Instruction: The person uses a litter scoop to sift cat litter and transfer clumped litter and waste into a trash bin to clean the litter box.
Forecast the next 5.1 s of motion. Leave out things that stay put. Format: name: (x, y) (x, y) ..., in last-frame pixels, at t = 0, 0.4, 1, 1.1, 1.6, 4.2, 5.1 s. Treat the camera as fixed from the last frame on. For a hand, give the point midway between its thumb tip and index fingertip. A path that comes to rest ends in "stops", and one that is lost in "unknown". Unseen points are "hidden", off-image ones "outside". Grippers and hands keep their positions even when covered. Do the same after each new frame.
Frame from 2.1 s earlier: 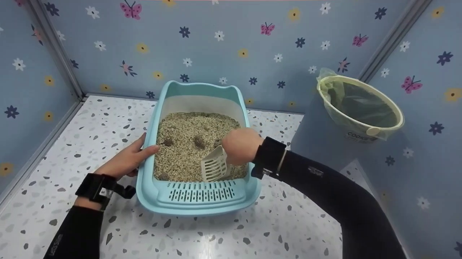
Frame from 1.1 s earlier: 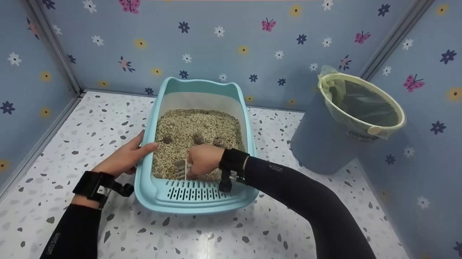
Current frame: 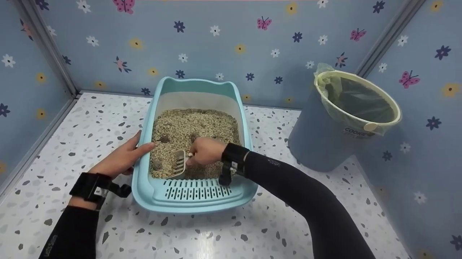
white slotted litter scoop: (173, 164) (171, 160) (178, 144) (180, 139) (204, 132) hidden (218, 137)
small round brown clump: (157, 165) (156, 157) (183, 146) (188, 145) (211, 136) hidden (214, 132)
right hand: (189, 157) (191, 155) (200, 143) (202, 139) (221, 137) unknown

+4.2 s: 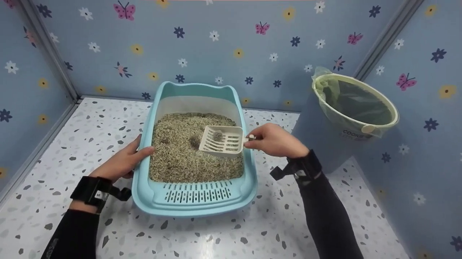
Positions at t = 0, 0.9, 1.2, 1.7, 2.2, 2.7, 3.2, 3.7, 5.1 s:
white slotted litter scoop: hidden (218, 140) (222, 137) (251, 112) (295, 88) (327, 83) (345, 89) (347, 96) (344, 83)
small round brown clump: hidden (214, 136) (220, 133) (249, 107) (293, 86) (325, 81) (346, 86) hidden hidden

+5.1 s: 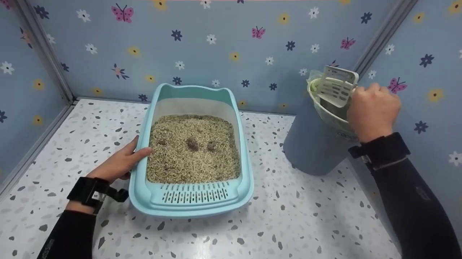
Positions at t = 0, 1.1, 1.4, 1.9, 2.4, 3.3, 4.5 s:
white slotted litter scoop: (337, 86) (233, 126) (222, 133) (227, 139) (231, 145) (222, 148) (193, 148)
large brown clump: (192, 145) (192, 145) (192, 145) (192, 145) (192, 145) (191, 144) (171, 142)
small brown clump: (211, 146) (211, 146) (211, 146) (211, 146) (211, 146) (203, 146) (177, 152)
right hand: (357, 99) (251, 122) (233, 123) (217, 119) (226, 123) (220, 125) (203, 136)

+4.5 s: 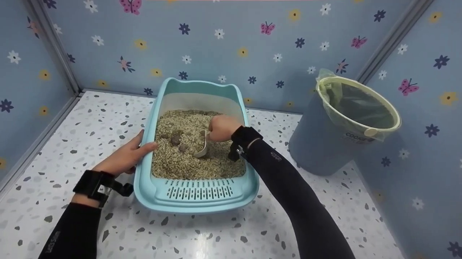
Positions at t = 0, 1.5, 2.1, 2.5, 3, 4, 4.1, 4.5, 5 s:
white slotted litter scoop: (199, 145) (191, 144) (185, 144) (185, 144) (184, 144) (184, 144) (184, 144) (185, 143) (178, 140)
small brown clump: (183, 147) (177, 159) stops
small brown clump: (165, 136) (161, 133) (159, 130) (159, 129) (158, 130) (159, 129) (158, 129) (157, 130) hidden
right hand: (209, 132) (199, 140) (192, 139) (194, 138) (194, 138) (193, 139) (194, 139) stops

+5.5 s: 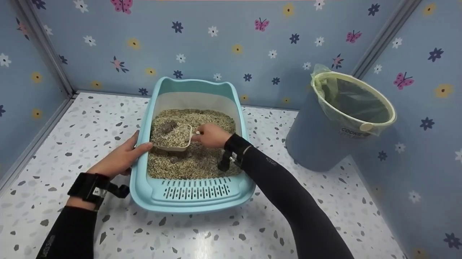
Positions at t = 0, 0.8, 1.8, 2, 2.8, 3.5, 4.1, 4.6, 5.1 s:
white slotted litter scoop: (174, 137) (184, 127) (193, 128) (192, 127) (199, 129) (203, 120) (203, 126) (204, 122) (207, 130)
large brown clump: (167, 127) (182, 117) (192, 116) (189, 116) (199, 120) (201, 110) (197, 114) (200, 112) (199, 122)
right hand: (192, 135) (204, 132) (211, 135) (210, 137) (216, 136) (222, 133) (221, 137) stops

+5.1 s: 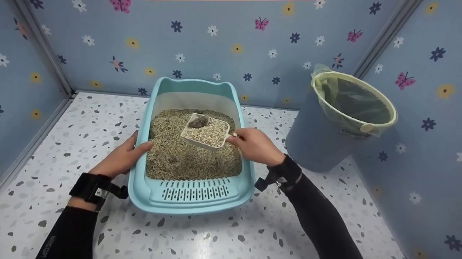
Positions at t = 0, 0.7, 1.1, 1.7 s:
large brown clump: (198, 122) (200, 120) (202, 124) (211, 128)

